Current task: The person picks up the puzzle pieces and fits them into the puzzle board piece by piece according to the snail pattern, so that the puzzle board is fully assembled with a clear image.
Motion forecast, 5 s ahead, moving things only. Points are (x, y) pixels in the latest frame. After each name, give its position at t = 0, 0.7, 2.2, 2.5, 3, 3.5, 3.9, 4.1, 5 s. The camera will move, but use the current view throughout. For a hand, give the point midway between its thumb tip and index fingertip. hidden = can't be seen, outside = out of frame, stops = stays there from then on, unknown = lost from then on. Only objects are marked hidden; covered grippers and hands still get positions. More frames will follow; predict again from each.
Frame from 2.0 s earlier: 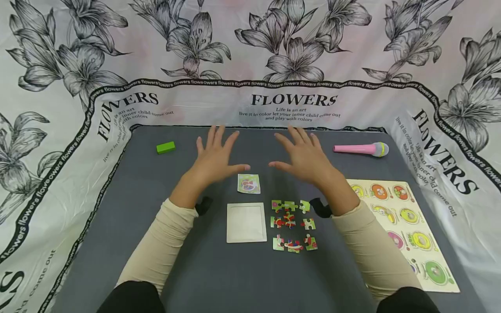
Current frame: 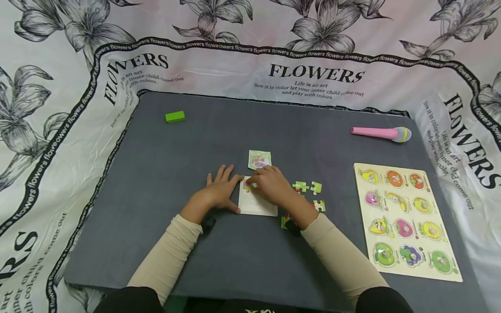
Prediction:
green jigsaw edge piece: (301, 186) (302, 187) (259, 185) stops
light green jigsaw corner piece: (316, 187) (316, 187) (316, 187) (316, 187) (316, 187) (317, 187) (316, 188) (309, 186) (271, 188)
right hand: (252, 188) (305, 188) (262, 187) (263, 188) (286, 184) (316, 186) (317, 187) (311, 186) (273, 189)

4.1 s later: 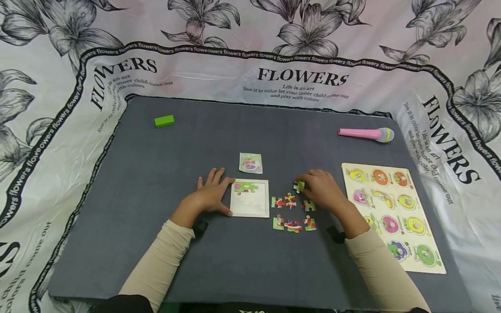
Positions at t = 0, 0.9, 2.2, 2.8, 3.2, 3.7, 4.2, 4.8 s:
light green jigsaw corner piece: (299, 186) (261, 189) stops
green and red jigsaw edge piece: (278, 203) hidden (270, 196) (239, 196) stops
right hand: (301, 185) (264, 190) (274, 196) (245, 198) (245, 197) (260, 197) (294, 202) (294, 200)

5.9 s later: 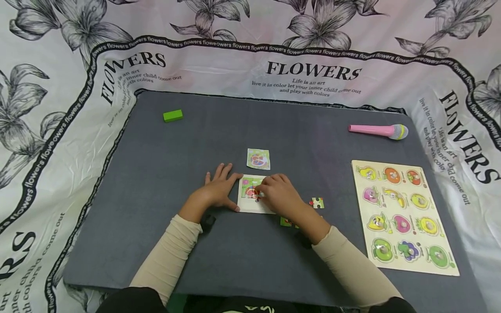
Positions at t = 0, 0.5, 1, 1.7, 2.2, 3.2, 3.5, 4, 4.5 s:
green jigsaw edge piece with red tips: (317, 203) (317, 202) (317, 202) (288, 194) (270, 193) stops
green jigsaw corner piece with red tip: (286, 221) (286, 221) (286, 221) (286, 221) (286, 221) (284, 219) (280, 215) (249, 202) (245, 202)
right hand: (262, 194) (287, 194) (317, 200) (294, 196) (272, 196) (286, 218) (281, 214) (253, 201) (249, 201)

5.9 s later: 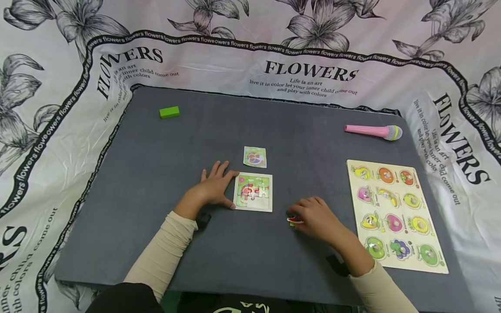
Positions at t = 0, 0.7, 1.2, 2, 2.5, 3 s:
red striped jigsaw edge piece: (295, 220) (268, 201) (253, 201) stops
green and red jigsaw corner piece: (313, 218) (313, 218) (313, 218) (312, 219) (312, 219) (303, 215)
right hand: (294, 218) (270, 203) (255, 203) (268, 205) (312, 217) (304, 216)

